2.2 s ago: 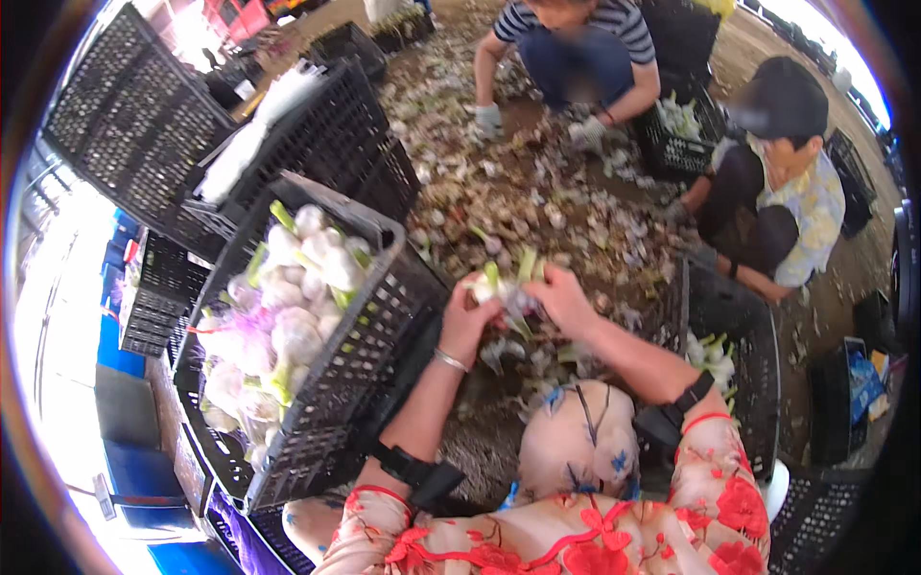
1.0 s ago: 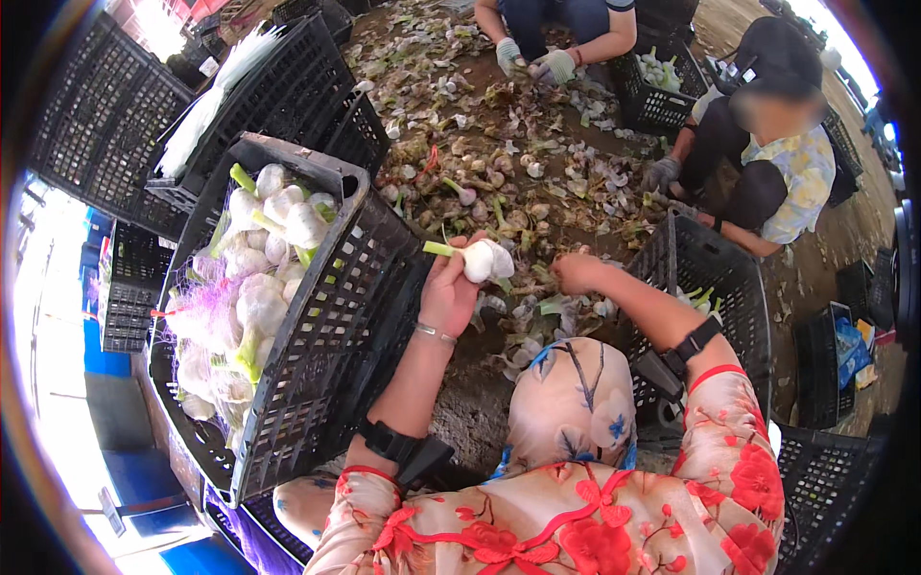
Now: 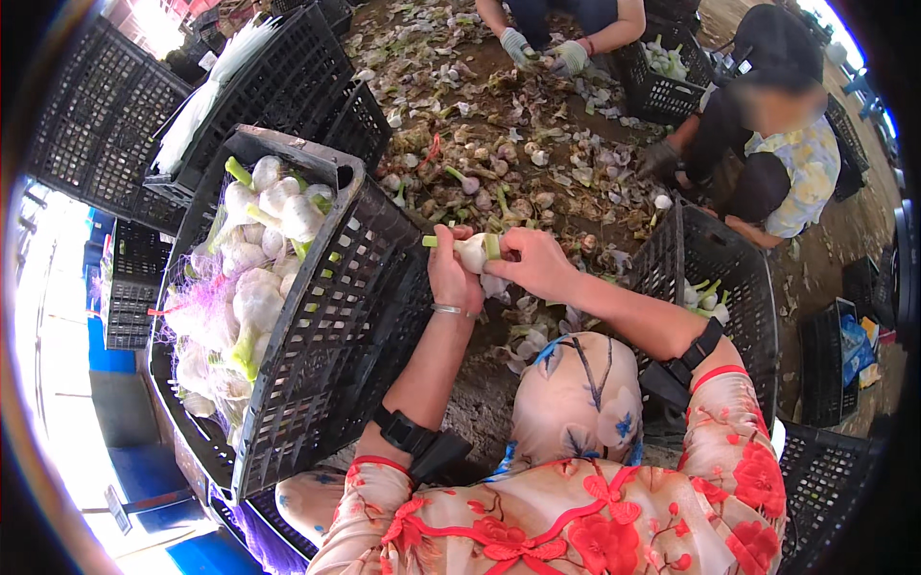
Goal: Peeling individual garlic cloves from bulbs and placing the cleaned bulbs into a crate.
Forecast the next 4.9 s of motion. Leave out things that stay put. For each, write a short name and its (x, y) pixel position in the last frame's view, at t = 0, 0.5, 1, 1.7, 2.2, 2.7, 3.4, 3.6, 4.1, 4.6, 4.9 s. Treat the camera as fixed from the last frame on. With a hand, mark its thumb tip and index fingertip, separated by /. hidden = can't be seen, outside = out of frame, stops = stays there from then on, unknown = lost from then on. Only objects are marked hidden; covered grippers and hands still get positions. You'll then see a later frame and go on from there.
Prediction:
garlic bulb with green stem: (471, 253) (469, 251) (471, 255) (509, 255) (520, 251) (597, 219) (683, 77) hidden hidden hidden hidden
left hand: (433, 228)/(459, 232) (419, 220)/(446, 226) (448, 224)/(448, 214) (479, 255)/(475, 247) (501, 260)/(500, 260) (496, 321)/(500, 316) (499, 340)/(498, 323) (495, 332)/(501, 317) (494, 344)/(491, 340) (515, 265)/(490, 230) (501, 259)/(475, 231)
right hand: (491, 269)/(509, 260) (558, 263)/(557, 257) (493, 271)/(485, 233) (510, 273)/(504, 243) (516, 263)/(520, 241) (598, 209)/(591, 218) (708, 81)/(688, 92) (632, 101)/(626, 104) (568, 250)/(576, 248) (518, 226)/(508, 230) (504, 239)/(510, 250)

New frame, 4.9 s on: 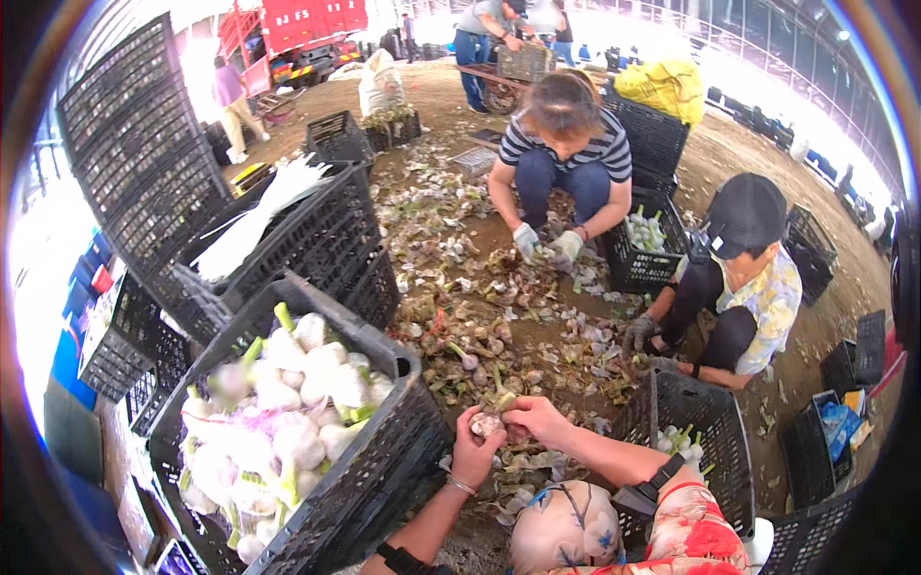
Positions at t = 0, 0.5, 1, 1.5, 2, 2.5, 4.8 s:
left hand: (501, 431)/(480, 407) (514, 438)/(488, 412) (506, 434)/(484, 412) (510, 433)/(489, 413) (504, 432)/(484, 412) (475, 417)/(496, 414) (467, 403)/(468, 397)
right hand: (505, 415)/(509, 424) (511, 417)/(513, 415) (513, 417)/(513, 420) (517, 416)/(520, 421) (509, 412)/(508, 419) (496, 411)/(489, 415) (541, 401)/(543, 402)

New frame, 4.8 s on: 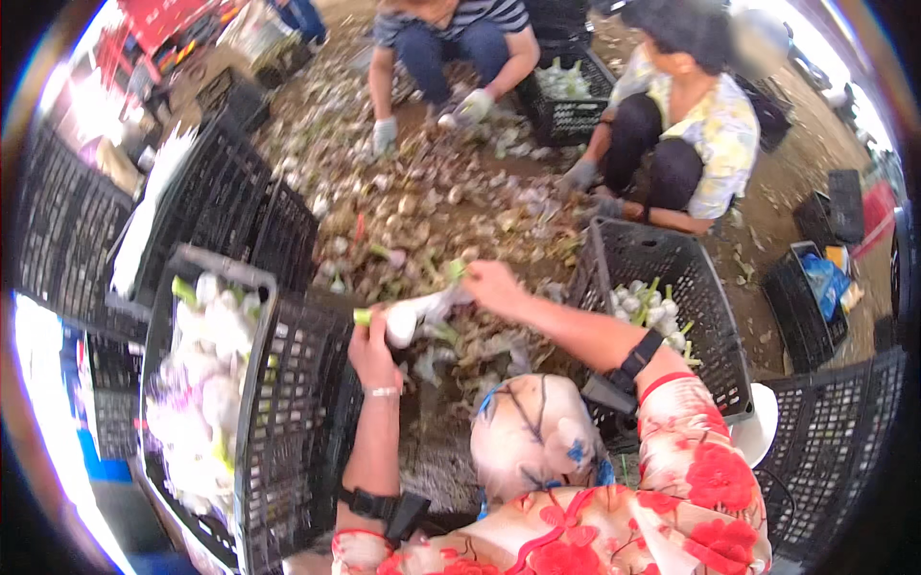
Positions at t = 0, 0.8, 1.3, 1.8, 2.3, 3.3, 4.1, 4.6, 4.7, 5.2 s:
garlic bulb with green stem: (399, 323) (418, 344) (564, 69) hidden hidden hidden hidden hidden hidden hidden
large garlic bulb with green stem: hidden hidden hidden hidden (447, 279) (402, 328) (398, 327) (388, 327) (387, 332) (396, 320)
left hand: (377, 314)/(379, 307) (383, 327)/(376, 313) (397, 339)/(392, 326) (405, 358)/(404, 348) (416, 374)/(417, 365) (408, 332)/(389, 316) (392, 325)/(393, 306) (365, 325)/(405, 309) (363, 329)/(405, 314) (403, 326)/(385, 309)
right hand: (459, 287)/(464, 288) (426, 343)/(412, 330) (563, 90)/(567, 115) (461, 259)/(465, 261) (445, 283)/(450, 270) (416, 312)/(424, 320) (404, 307)/(408, 316) (403, 295)/(401, 309) (407, 299)/(401, 309) (409, 304)/(407, 311)

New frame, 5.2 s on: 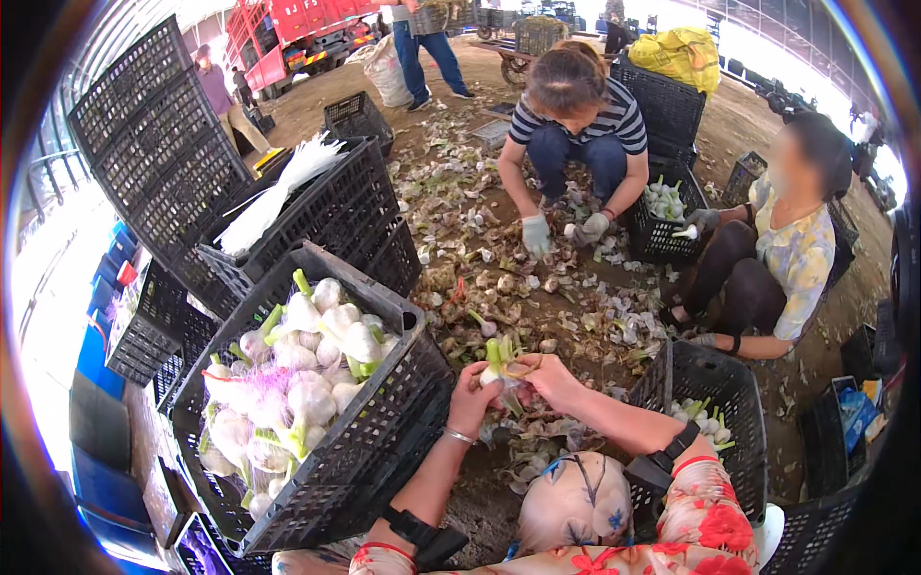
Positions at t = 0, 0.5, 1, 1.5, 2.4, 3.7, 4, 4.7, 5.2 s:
large garlic bulb with green stem: (494, 377) (500, 385) (508, 385) (498, 372) (487, 388) (553, 421) (573, 365) hidden hidden
left hand: (498, 383)/(485, 364) (488, 380)/(495, 372) (487, 376)/(501, 367) (481, 360)/(490, 349) (462, 362)/(461, 346) (470, 378)/(472, 371) (507, 442)/(509, 425) (505, 455)/(506, 437) (496, 466)/(495, 451)
right hand: (513, 366)/(508, 372) (525, 362)/(516, 365) (553, 374)/(554, 374) (537, 350)/(529, 341) (502, 409)/(491, 367) (552, 416)/(541, 414) (577, 350)/(565, 365) (613, 272)/(610, 276) (512, 369)/(518, 371)

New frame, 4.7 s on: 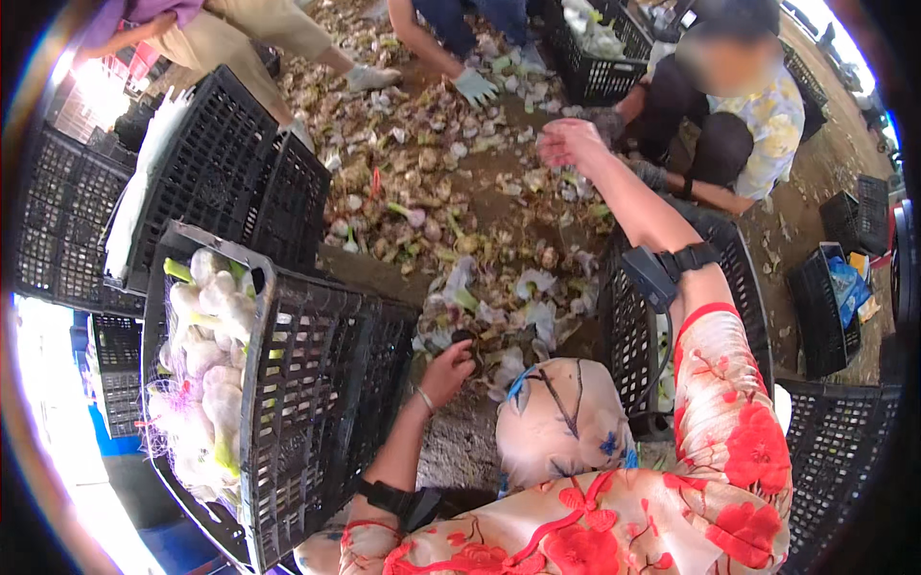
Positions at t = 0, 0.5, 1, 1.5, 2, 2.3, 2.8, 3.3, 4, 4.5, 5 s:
garlic bulb with long green stem: (468, 243) (467, 256) (450, 236) (417, 309) (422, 305) (421, 302) (422, 291) (415, 293) (423, 315) stops
left hand: (471, 365)/(468, 342) (467, 378)/(462, 359) (452, 344)/(427, 311) (424, 303)/(401, 282) (428, 297)/(407, 280) (398, 285)/(406, 267) (391, 280)/(433, 267) (397, 284)/(406, 271) (420, 296)/(409, 277) (401, 287)/(410, 272) (399, 289)/(409, 279)
right hand: (547, 124)/(545, 129) (459, 256)/(468, 256) (449, 234)/(455, 226) (431, 286)/(432, 292) (434, 278)/(430, 281) (427, 274)/(421, 273) (427, 263)/(431, 276) (434, 273)/(427, 275) (457, 290)/(454, 296) (526, 293)/(514, 290) (451, 276)/(456, 280)

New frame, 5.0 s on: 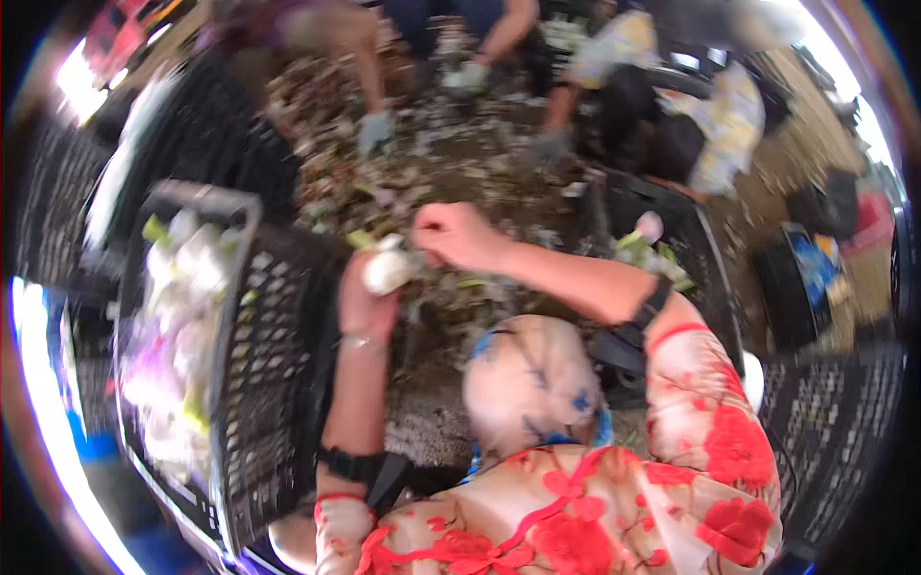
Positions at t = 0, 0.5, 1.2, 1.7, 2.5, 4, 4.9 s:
garlic bulb with long green stem: (386, 270) (406, 242) hidden hidden hidden hidden hidden
garlic bulb with thick stem: hidden hidden hidden hidden (478, 255) (401, 288) (358, 258)
bunch of loose garlic skins: hidden hidden (473, 292) (487, 189) hidden hidden hidden
left hand: (366, 254)/(376, 244) (386, 223)/(401, 216) (399, 311)/(390, 299) (428, 310)/(427, 296) (435, 292)/(425, 275) (415, 295)/(395, 268) (353, 259)/(349, 244)
right hand: (416, 237)/(421, 242) (416, 289)/(423, 295) (490, 294)/(475, 281) (524, 181)/(530, 183) (489, 239)/(492, 235) (413, 266)/(415, 272) (382, 231)/(381, 236)

